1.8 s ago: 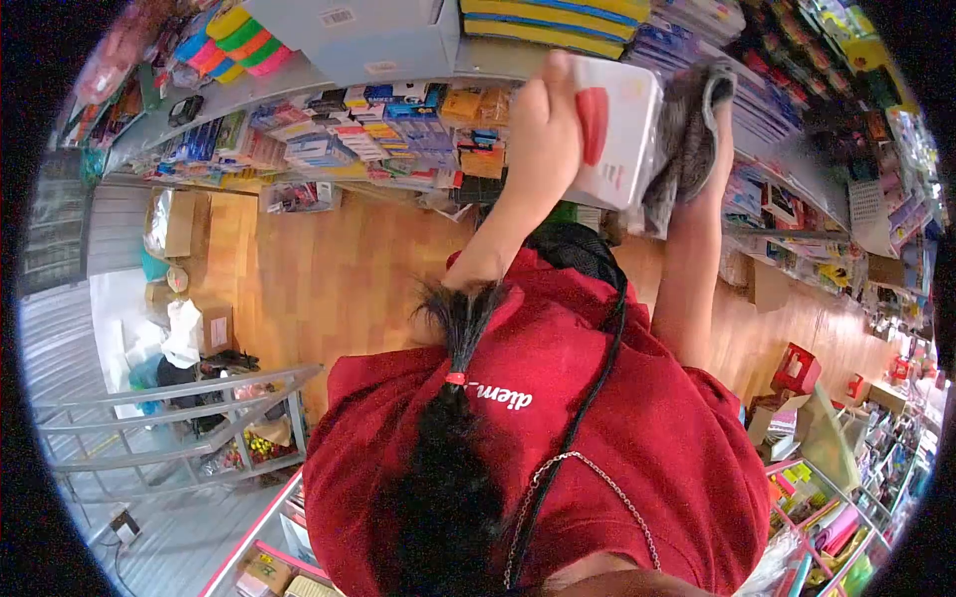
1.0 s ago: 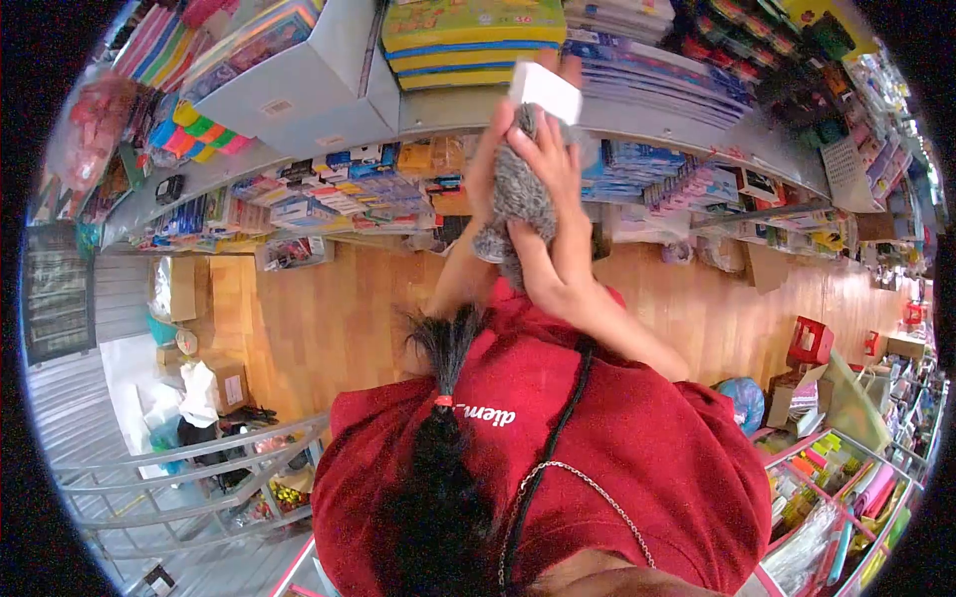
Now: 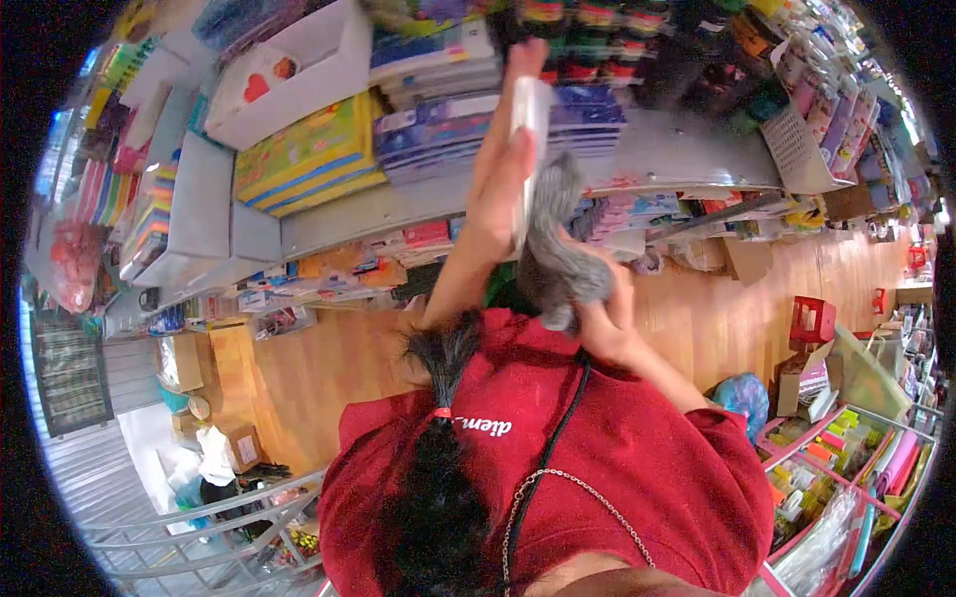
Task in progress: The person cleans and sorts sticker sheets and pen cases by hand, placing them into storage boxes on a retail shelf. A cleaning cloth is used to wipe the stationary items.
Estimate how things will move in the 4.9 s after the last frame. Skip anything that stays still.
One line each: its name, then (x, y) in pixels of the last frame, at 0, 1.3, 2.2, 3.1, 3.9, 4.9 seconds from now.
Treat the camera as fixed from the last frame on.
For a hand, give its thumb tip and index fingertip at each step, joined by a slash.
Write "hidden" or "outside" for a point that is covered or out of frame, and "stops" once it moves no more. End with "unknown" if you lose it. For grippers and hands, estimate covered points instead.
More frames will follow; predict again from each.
gray fluffy cleaning cloth: (559, 251) (724, 189) (319, 223) (273, 302) (337, 237) (311, 294)
white case with red semicircle: (527, 149) (671, 149) stops
white case with red heart: (269, 79) (264, 69) hidden hidden (197, 372) (224, 326)
left hand: (535, 133)/(540, 89) (251, 71)/(224, 64) (273, 245)/(320, 176) (228, 297)/(279, 228) (229, 386)/(210, 277) (219, 354)/(242, 265)
right hand: (580, 280)/(571, 227) (749, 197)/(769, 187) (332, 269)/(290, 209) (294, 328)/(253, 284) (407, 303)/(403, 263) (322, 347)/(305, 297)

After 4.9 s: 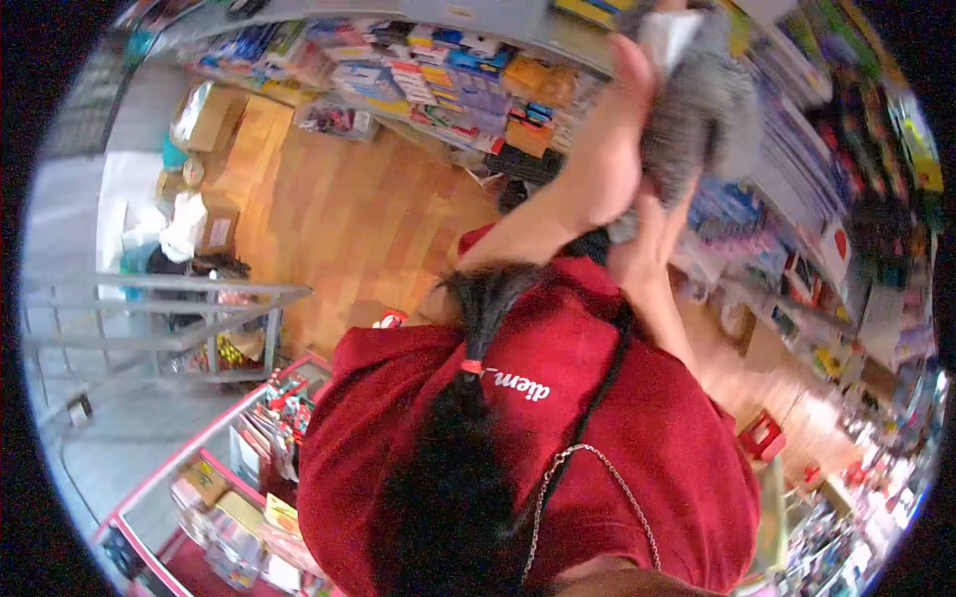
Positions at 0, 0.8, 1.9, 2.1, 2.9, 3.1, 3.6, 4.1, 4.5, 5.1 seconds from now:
gray fluffy cleaning cloth: (690, 116) (758, 100) (683, 143) (741, 169) (880, 216) (872, 261) (895, 255) (880, 287) (887, 291) (818, 141)
white case with red heart: (671, 42) (712, 133) (735, 184) (798, 190) (840, 267) (892, 271) (870, 283) (851, 292) (880, 219) (855, 267)
left hand: (619, 49)/(686, 21) (765, 160)/(750, 71) (686, 146)/(685, 82) (741, 169)/(758, 111) (873, 249)/(904, 204) (859, 307)/(896, 264) (859, 315)/(904, 312) (866, 275)/(896, 267) (878, 320)/(909, 300) (814, 139)/(807, 110)
right hand: (632, 166)/(659, 107) (745, 125)/(750, 93) (799, 215)/(764, 153) (830, 232)/(815, 164) (872, 289)/(853, 212) (896, 327)/(891, 245) (877, 310)/(869, 256) (876, 296)/(859, 275) (881, 316)/(869, 278) (879, 291)/(871, 279)

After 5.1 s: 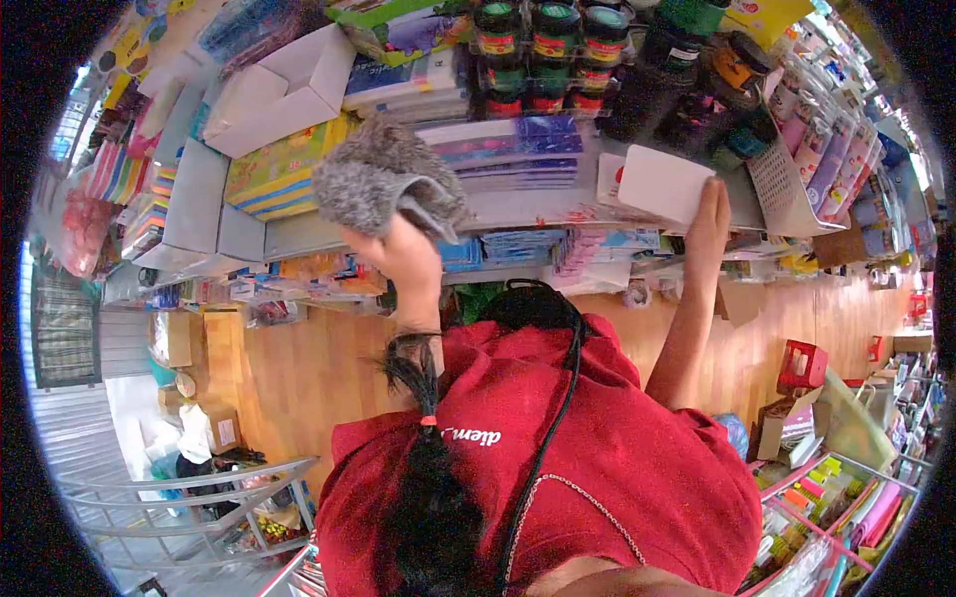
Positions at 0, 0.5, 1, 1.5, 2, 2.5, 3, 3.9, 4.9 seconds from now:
gray fluffy cleaning cloth: (385, 179) (287, 259) (272, 265) (255, 279) (218, 344) (211, 326) (286, 233) (436, 165) (413, 165)
white case with red heart: (665, 185) (636, 181) stops
white case with dark drawing: hidden hidden hidden hidden hidden (204, 92) (264, 174) (422, 79) (489, 228)
left hand: (366, 192)/(344, 179) (270, 268)/(258, 250) (250, 273)/(246, 256) (236, 298)/(235, 276) (204, 368)/(202, 342) (198, 347)/(196, 322) (332, 228)/(255, 184) (528, 218)/(474, 132) (416, 172)/(429, 143)
right hand: (715, 180)/(707, 174) (673, 168)/(679, 168) (680, 217)/(682, 199) (716, 156)/(710, 136) (200, 141)/(251, 102) (189, 87)/(223, 77) (351, 211)/(334, 185) (534, 177)/(493, 117) (588, 181)/(527, 163)

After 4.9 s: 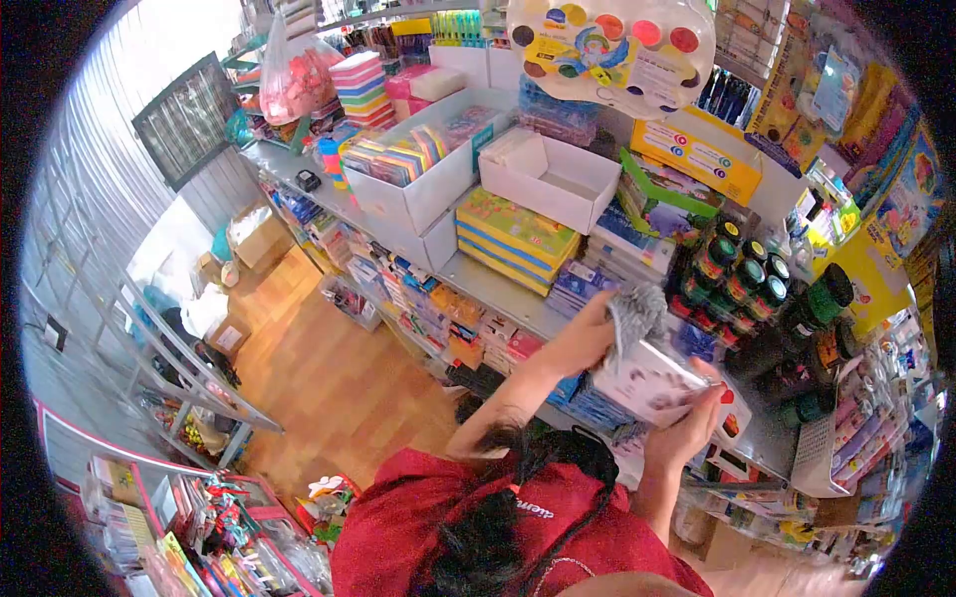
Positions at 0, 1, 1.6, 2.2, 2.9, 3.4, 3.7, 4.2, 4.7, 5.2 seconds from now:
gray fluffy cleaning cloth: (636, 316) (674, 341) (693, 306) (661, 322) (687, 366) (693, 343) (660, 321) (541, 292) (501, 300) (426, 307)
white case with dark drawing: (654, 384) hidden (677, 398) (656, 398) (698, 388) (692, 404) (720, 424) (730, 405) stops
left hand: (639, 323)/(650, 309) (693, 424)/(722, 355) (696, 373)/(715, 296) (680, 377)/(689, 306) (694, 405)/(707, 348) (698, 356)/(703, 330) (654, 325)/(653, 301) (533, 285)/(527, 264) (483, 288)/(477, 269) (401, 307)/(399, 288)
right hand: (725, 387)/(696, 359) (708, 408)/(705, 347) (711, 402)/(697, 348) (676, 404)/(689, 334) (685, 402)/(699, 341) (731, 408)/(702, 367) (751, 445)/(746, 428) (741, 446)/(735, 422) (731, 433)/(757, 389) (504, 154)/(541, 153)

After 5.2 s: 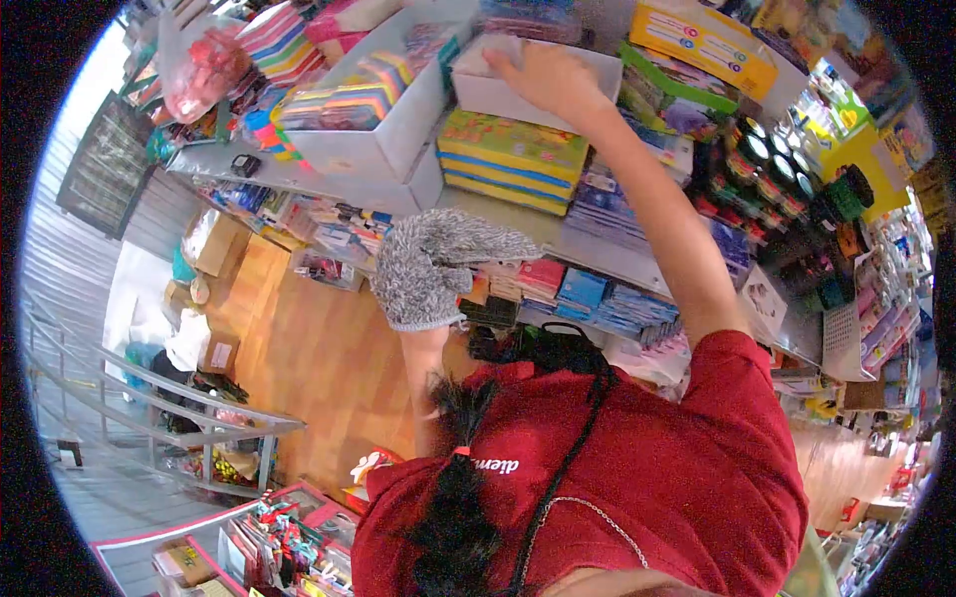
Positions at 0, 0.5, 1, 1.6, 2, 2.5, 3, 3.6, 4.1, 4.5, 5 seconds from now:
gray fluffy cleaning cloth: (433, 264) (399, 259) (591, 214) (732, 226) (747, 252) (705, 233) (757, 285) (747, 264) (744, 258) (757, 277) (768, 296)
white case with green leaf print: hidden (519, 52) (590, 146) (660, 214) (694, 254) (725, 297) (724, 324) (721, 356) (726, 362) (716, 378) (735, 364)
left hand: (405, 275)/(392, 252) (375, 281)/(360, 255) (633, 268)/(614, 186) (744, 275)/(749, 193) (760, 287)/(758, 217) (706, 244)/(703, 218) (765, 324)/(777, 256) (759, 276)/(756, 202) (768, 285)/(762, 213) (788, 304)/(790, 229) (794, 318)/(800, 252)
right hand: (488, 63)/(526, 57) (510, 36)/(518, 48) (637, 227)/(614, 187) (744, 307)/(724, 257) (770, 332)/(739, 269) (743, 306)/(742, 279) (726, 311)/(719, 275) (760, 326)/(735, 282) (757, 335)/(749, 275) (786, 329)/(762, 288) (755, 358)/(749, 314)

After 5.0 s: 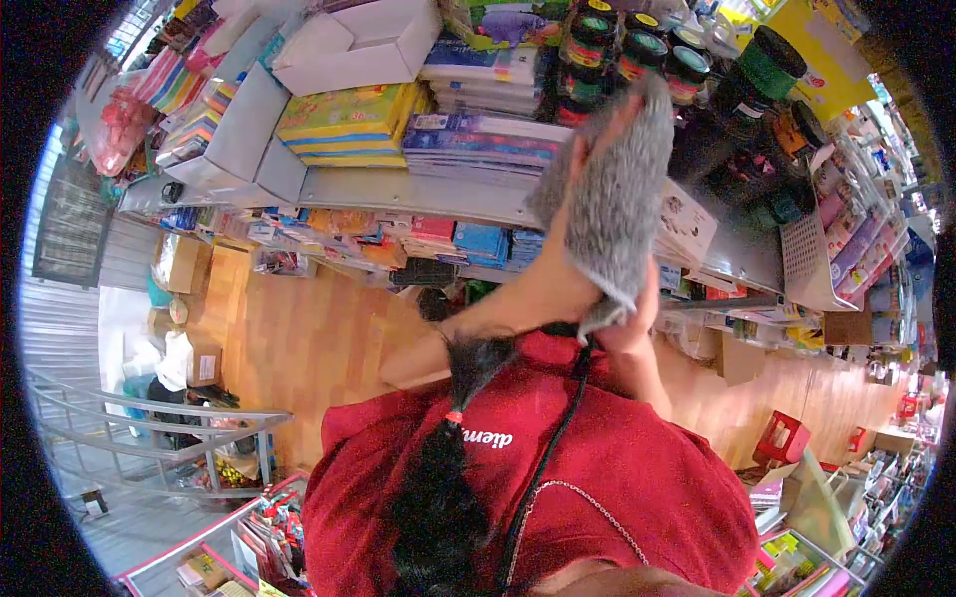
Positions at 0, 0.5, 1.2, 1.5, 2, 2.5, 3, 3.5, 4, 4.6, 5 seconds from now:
gray fluffy cleaning cloth: (615, 201) (604, 181) (398, 168) (366, 191) (282, 231) (245, 273) (262, 255) (444, 188) (557, 168) (476, 118) (485, 121)
white case with green leaf print: (587, 302) (599, 278) (670, 210) stops
white case with pastel print: hidden hidden hidden hidden hidden hidden outside (369, 125) (585, 162) (525, 218) (533, 211)
left hand: (671, 229)/(660, 131) (627, 201)/(604, 119) (373, 167)/(341, 151) (339, 191)/(317, 177) (268, 242)/(253, 228) (240, 290)/(226, 279) (257, 277)/(242, 261) (475, 188)/(412, 106) (582, 213)/(562, 140) (542, 177)/(512, 112) (541, 177)/(522, 124)
right hand: (649, 290)/(643, 234) (610, 300)/(586, 198) (668, 252)/(673, 197) (668, 235)/(688, 185) (295, 68)/(320, 37) (276, 68)/(314, 51) outside (459, 180)/(456, 135) (601, 210)/(570, 141) (559, 324)/(536, 170) (544, 307)/(524, 159)

